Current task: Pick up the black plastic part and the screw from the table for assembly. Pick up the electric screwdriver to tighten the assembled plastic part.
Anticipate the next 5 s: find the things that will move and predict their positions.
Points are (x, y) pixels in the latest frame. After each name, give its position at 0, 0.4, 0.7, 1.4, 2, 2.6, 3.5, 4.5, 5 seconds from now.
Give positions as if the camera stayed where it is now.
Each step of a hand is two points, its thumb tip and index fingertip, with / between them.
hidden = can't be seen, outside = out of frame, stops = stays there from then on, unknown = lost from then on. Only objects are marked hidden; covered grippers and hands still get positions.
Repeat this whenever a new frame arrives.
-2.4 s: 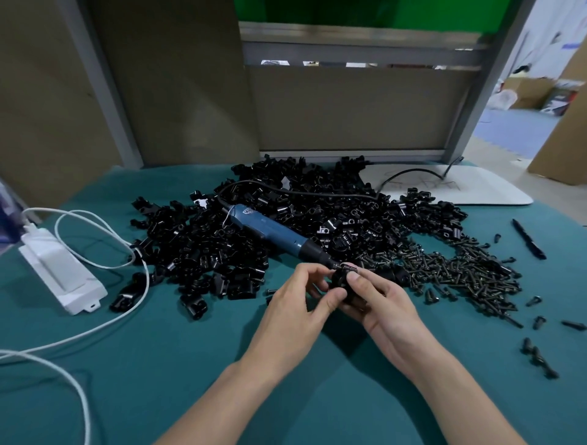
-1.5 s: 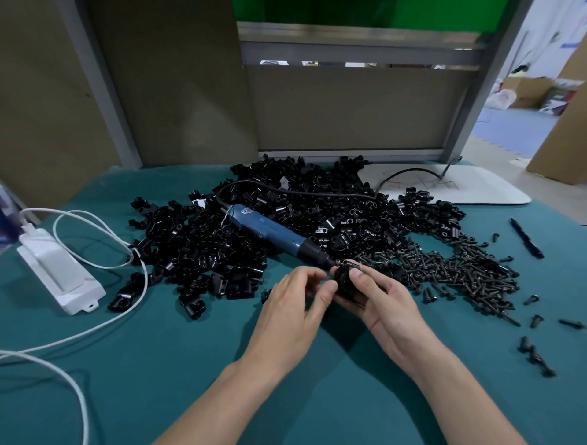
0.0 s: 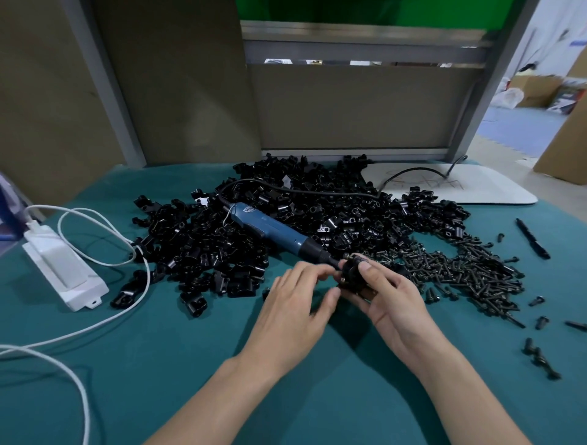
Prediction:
blue electric screwdriver: (279, 234) (286, 238) (289, 224) (280, 203) (284, 215) (288, 218) (291, 219) (265, 215) (274, 220)
black plastic clamp assembly: (355, 274) (396, 263) (401, 262) (385, 261) (382, 261) (383, 262) (382, 263) (391, 257) (381, 261)
left hand: (337, 288)/(335, 269) (293, 212)/(247, 222) (298, 218)/(274, 217) (281, 174)/(281, 185) (286, 187)/(284, 198) (290, 191)/(286, 201) (294, 193)/(290, 202) (259, 188)/(259, 200) (270, 196)/(272, 205)
right hand: (362, 265)/(343, 257) (409, 247)/(384, 250) (413, 249)/(392, 248) (390, 250)/(381, 244) (386, 251)/(378, 243) (388, 252)/(380, 245) (388, 253)/(379, 246) (378, 250)/(378, 238) (368, 254)/(365, 242)

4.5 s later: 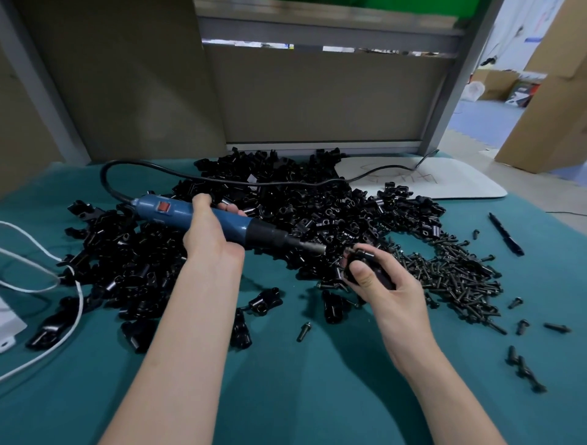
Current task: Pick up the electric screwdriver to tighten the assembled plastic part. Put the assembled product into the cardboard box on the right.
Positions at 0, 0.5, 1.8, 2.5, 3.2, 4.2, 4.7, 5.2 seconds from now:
blue electric screwdriver: (224, 224) (236, 230) (239, 231) (244, 234) (239, 240) (244, 245) stops
black plastic clamp assembly: (369, 270) (358, 275) (358, 275) (361, 274) (357, 283) outside hidden hidden
left hand: (217, 192)/(219, 204) (231, 200)/(233, 211) (235, 203)/(236, 213) (241, 207)/(238, 216) (278, 194)/(272, 183) outside (537, 389)/(533, 337) (205, 301)/(155, 273)
right hand: (354, 263)/(353, 246) (343, 269)/(340, 252) (342, 268)/(339, 252) (342, 273)/(342, 253) (377, 251)/(350, 250) outside outside/(575, 365) (342, 280)/(362, 253)

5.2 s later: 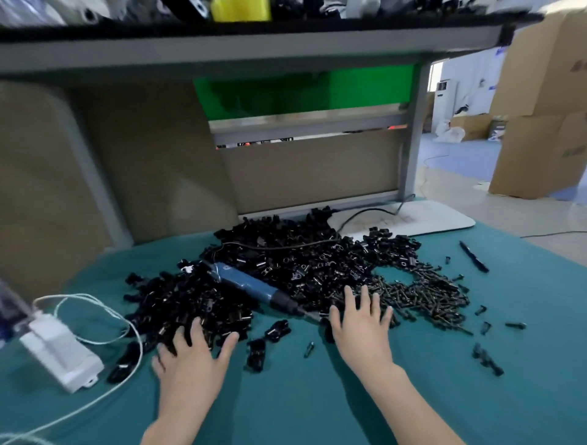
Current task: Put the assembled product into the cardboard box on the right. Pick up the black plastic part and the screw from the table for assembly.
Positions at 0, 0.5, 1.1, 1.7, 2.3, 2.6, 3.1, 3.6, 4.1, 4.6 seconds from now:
black plastic clamp part: hidden hidden hidden (306, 253) (264, 321) (262, 321) (278, 325) (279, 320) (274, 320) (313, 291)
black plastic clamp half: hidden (207, 320) (178, 317) (173, 305) (254, 330) (243, 321) (245, 317) (262, 322) (267, 322) (308, 292)
left hand: (232, 333)/(193, 318) (221, 314)/(211, 309) (186, 303)/(187, 300) (175, 295)/(185, 288) (271, 329)/(263, 297) (249, 311)/(263, 315) (255, 319)/(255, 301) (274, 326)/(270, 309) (277, 329)/(269, 311) (277, 331)/(272, 311)
right hand: (335, 306)/(349, 284) (344, 308)/(337, 297) (315, 271)/(309, 251) (295, 252)/(303, 248) (259, 319)/(254, 317) (256, 336)/(256, 319) (276, 318)/(266, 308) (276, 309)/(268, 299) (271, 310)/(270, 296) (317, 288)/(310, 276)

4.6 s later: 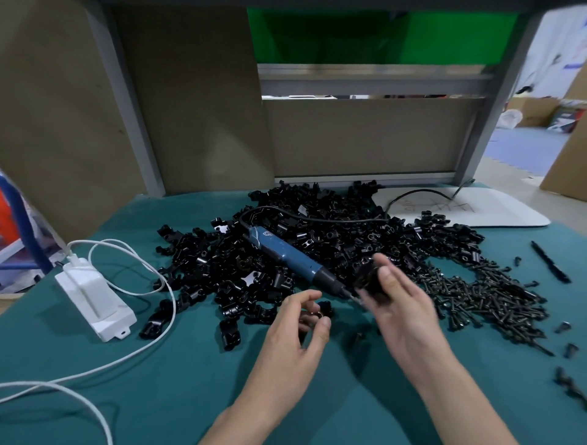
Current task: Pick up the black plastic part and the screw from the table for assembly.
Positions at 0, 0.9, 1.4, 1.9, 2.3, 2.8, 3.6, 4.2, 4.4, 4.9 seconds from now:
black plastic clamp part: (372, 279) (481, 287) (491, 284) (481, 281) (370, 297) (347, 308) (356, 311) stops
black plastic clamp half: (366, 278) (475, 284) (485, 281) (475, 277) (364, 296) (341, 308) (347, 312) stops
dark metal screw: hidden hidden hidden hidden (331, 288) (329, 295) (332, 299) stops
left hand: (329, 318)/(326, 296) (378, 297)/(383, 287) (393, 275)/(404, 274) (403, 265)/(410, 255) (328, 292)/(329, 281) (325, 299)/(331, 286) (333, 299)/(333, 283) (325, 294)/(331, 307) (331, 303)/(336, 300) (333, 307)/(335, 300)
right hand: (378, 276)/(370, 260) (497, 276)/(483, 269) (505, 275)/(499, 264) (492, 272)/(491, 263) (375, 289)/(371, 267) (349, 300)/(348, 274) (343, 311)/(341, 283) stops

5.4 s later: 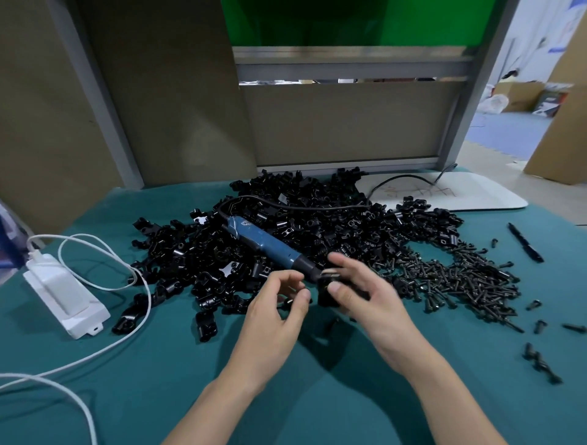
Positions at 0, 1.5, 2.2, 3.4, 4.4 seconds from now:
black plastic clamp part: (336, 288) (359, 281) (336, 295) stops
black plastic clamp half: (327, 290) (353, 281) (332, 296) stops
dark metal screw: hidden (334, 286) (320, 299) (321, 305) (321, 305)
left hand: (306, 292)/(307, 282) (327, 287)/(334, 279) (323, 303)/(325, 297) (322, 308)/(325, 301) (321, 308)/(325, 299)
right hand: (330, 286)/(328, 256) (365, 273)/(359, 251) (338, 289)/(332, 262) stops

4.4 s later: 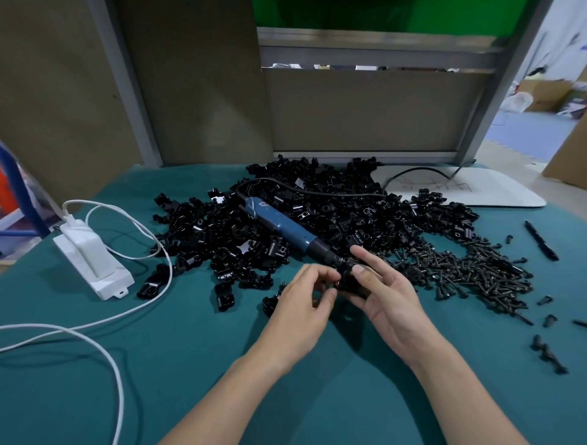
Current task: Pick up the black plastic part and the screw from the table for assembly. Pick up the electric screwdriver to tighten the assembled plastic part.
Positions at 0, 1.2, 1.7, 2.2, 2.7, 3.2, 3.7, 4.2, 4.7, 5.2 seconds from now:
blue electric screwdriver: (293, 231) (298, 171) (288, 199) (290, 206) (293, 207) (295, 207) (292, 220) (273, 216) (279, 215) (281, 216)
black plastic clamp part: (352, 279) (380, 259) (377, 260) (381, 259) (383, 259) (383, 259) (389, 248) (401, 244) (383, 254) (382, 254)
black plastic clamp half: (348, 280) (376, 259) (373, 260) (377, 259) (379, 260) (379, 260) (384, 247) (397, 243) (379, 253) (378, 253)
left hand: (336, 287)/(341, 279) (314, 154)/(311, 165) (301, 178)/(296, 186) (302, 188)/(298, 197) (305, 191)/(303, 199) (309, 192)/(304, 196) (299, 203)/(298, 208) (278, 195)/(275, 201) (283, 193)/(281, 200) (285, 194)/(282, 201)
right hand: (355, 269)/(348, 246) (388, 246)/(377, 240) (384, 247)/(375, 240) (385, 245)/(380, 236) (386, 245)/(380, 236) (388, 245)/(382, 237) (377, 243)/(382, 229) (388, 240)/(392, 225) (368, 249)/(370, 235) (367, 250)/(367, 236)

